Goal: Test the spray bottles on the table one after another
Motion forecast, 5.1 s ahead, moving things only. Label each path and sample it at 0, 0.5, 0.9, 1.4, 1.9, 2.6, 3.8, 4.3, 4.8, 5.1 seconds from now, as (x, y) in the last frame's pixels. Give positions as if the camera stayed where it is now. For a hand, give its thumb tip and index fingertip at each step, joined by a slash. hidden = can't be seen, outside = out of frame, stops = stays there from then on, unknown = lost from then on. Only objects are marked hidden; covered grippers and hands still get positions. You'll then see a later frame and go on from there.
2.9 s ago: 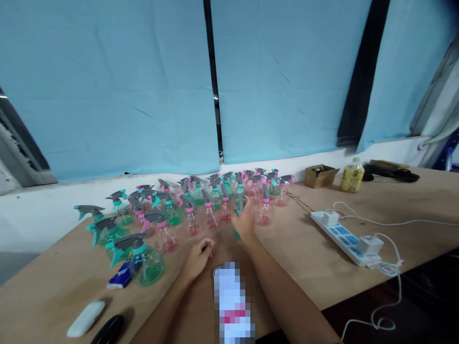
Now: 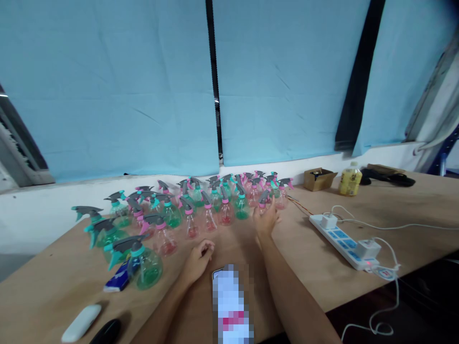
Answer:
pink spray bottle: (263, 211) (260, 214) (248, 228) (227, 238) (227, 238) (228, 237) (254, 215) (259, 210) stops
left hand: (213, 246)/(215, 249) (213, 245)/(215, 248) (214, 246)/(216, 249) (213, 246)/(215, 248) (213, 247)/(215, 248) (213, 247)/(215, 249) (212, 245)/(215, 248) (195, 241)/(194, 231) (157, 237)/(117, 228) (145, 232)/(122, 222)
right hand: (259, 208)/(275, 197) (256, 205)/(262, 199) (245, 211)/(242, 207) (220, 227)/(217, 227) (220, 227)/(217, 227) (220, 227)/(217, 227) (249, 209)/(256, 198) (256, 207)/(264, 203) (256, 209)/(263, 201) (256, 211)/(267, 202)

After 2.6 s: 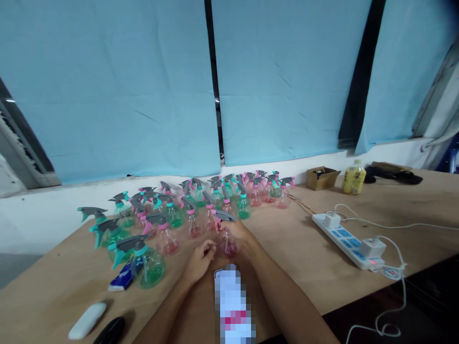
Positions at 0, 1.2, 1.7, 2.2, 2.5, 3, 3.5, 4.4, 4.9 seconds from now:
pink spray bottle: (229, 237) (255, 214) (260, 210) stops
green spray bottle: (147, 264) (147, 264) (147, 264) (147, 264) (147, 262) (187, 255) (212, 240) (227, 237) (228, 237)
left hand: (215, 246)/(217, 248) (214, 245)/(217, 247) (196, 241)/(196, 231) (159, 236)/(120, 228) (147, 232)/(125, 222) (186, 236)/(182, 219) (210, 246)/(202, 225) (210, 245)/(212, 247) (210, 243)/(212, 246)
right hand: (221, 227)/(218, 227) (251, 209)/(257, 197) (258, 206)/(265, 202) (257, 209)/(264, 201) (257, 211)/(269, 201) (244, 212)/(251, 201) (208, 235)/(206, 217) (219, 228)/(214, 227) (220, 228)/(213, 227)

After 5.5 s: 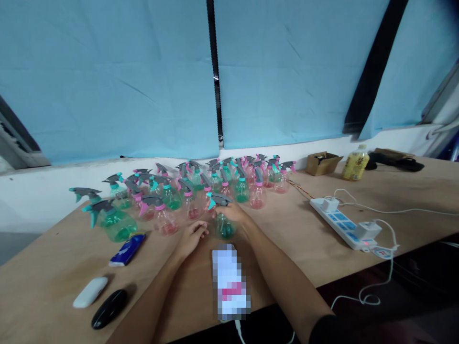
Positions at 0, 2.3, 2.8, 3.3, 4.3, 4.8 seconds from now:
green spray bottle: (224, 219) (270, 205) stops
pink spray bottle: (164, 217) (171, 218) (196, 219) (212, 221) (216, 222) (216, 222)
left hand: (207, 225)/(210, 227) (183, 219)/(151, 213) (202, 224)/(181, 207) unknown
right hand: (217, 211)/(209, 209) (267, 197)/(280, 182) (236, 205)/(232, 199) (202, 211)/(201, 210) (209, 212)/(208, 212) (209, 212)/(207, 211)

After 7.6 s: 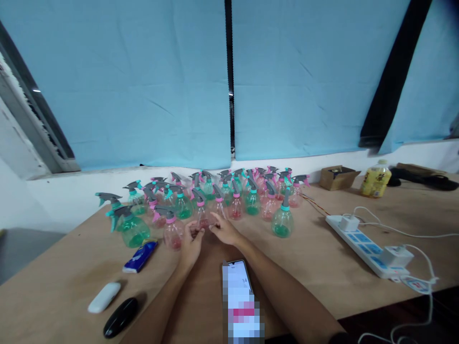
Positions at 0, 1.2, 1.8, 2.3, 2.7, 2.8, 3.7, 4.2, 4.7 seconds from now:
pink spray bottle: (203, 214) (207, 226) (228, 232) (229, 235) (230, 235) (230, 235) (230, 235) (220, 225) (206, 223)
left hand: (203, 229)/(198, 221) (215, 236)/(202, 219) (212, 231)/(217, 233) (214, 235)/(216, 239) (216, 236)/(218, 241) (217, 236)/(218, 241) (217, 236)/(219, 241) (219, 239)/(222, 244) (218, 236)/(222, 231)
right hand: (211, 228)/(210, 212) (214, 220)/(215, 215) (220, 219)/(214, 214) (223, 220)/(218, 219) (223, 220)/(218, 217) (223, 219)/(217, 217) (222, 220)/(217, 218) (221, 221)/(216, 216) (216, 218)/(209, 213)

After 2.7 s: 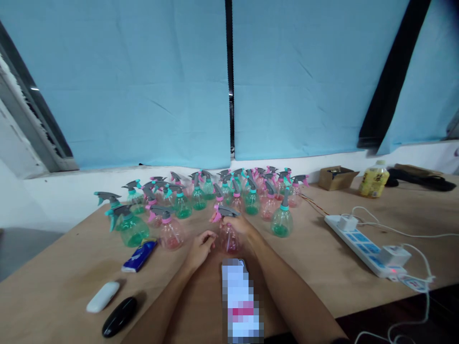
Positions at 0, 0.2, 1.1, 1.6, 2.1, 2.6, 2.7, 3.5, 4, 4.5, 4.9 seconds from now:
pink spray bottle: (229, 234) (230, 234) (230, 234) (219, 225) (205, 222) (195, 219) stops
pink spray bottle: (219, 203) (219, 203) (219, 203) (219, 203) (219, 203) (219, 203) (219, 203) (224, 218) (229, 228) stops
left hand: (215, 236)/(217, 241) (216, 236)/(217, 241) (216, 236)/(218, 240) (218, 238)/(221, 244) (218, 235)/(221, 231) (213, 233)/(208, 223) (213, 232)/(207, 223) (210, 231)/(207, 223) (211, 232)/(213, 231) (212, 234)/(214, 235) (214, 234)/(216, 236)
right hand: (223, 219)/(217, 216) (222, 218)/(216, 216) (221, 219)/(216, 217) (220, 220)/(216, 216) (215, 217)/(209, 213) (217, 206)/(214, 200) (216, 207)/(213, 201) (220, 213)/(224, 211) (222, 217)/(215, 213) unknown

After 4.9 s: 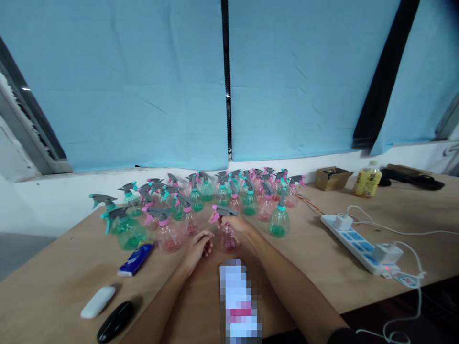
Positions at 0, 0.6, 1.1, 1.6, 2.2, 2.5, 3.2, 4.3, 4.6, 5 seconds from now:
pink spray bottle: (228, 231) (228, 231) (227, 231) (221, 220) (212, 216) (209, 212) stops
pink spray bottle: (235, 204) (235, 204) (235, 204) (235, 204) (235, 204) (235, 203) hidden (235, 231) stops
left hand: (212, 236)/(214, 238) (213, 236)/(215, 240) (214, 236)/(214, 241) (215, 236)/(219, 238) (214, 233)/(213, 225) (215, 232)/(215, 224) (213, 231)/(216, 225) (215, 235)/(216, 238) stops
right hand: (221, 221)/(217, 221) (222, 220)/(218, 221) (219, 218)/(214, 216) (219, 213)/(219, 203) (221, 217)/(218, 207) (235, 208)/(232, 202) unknown

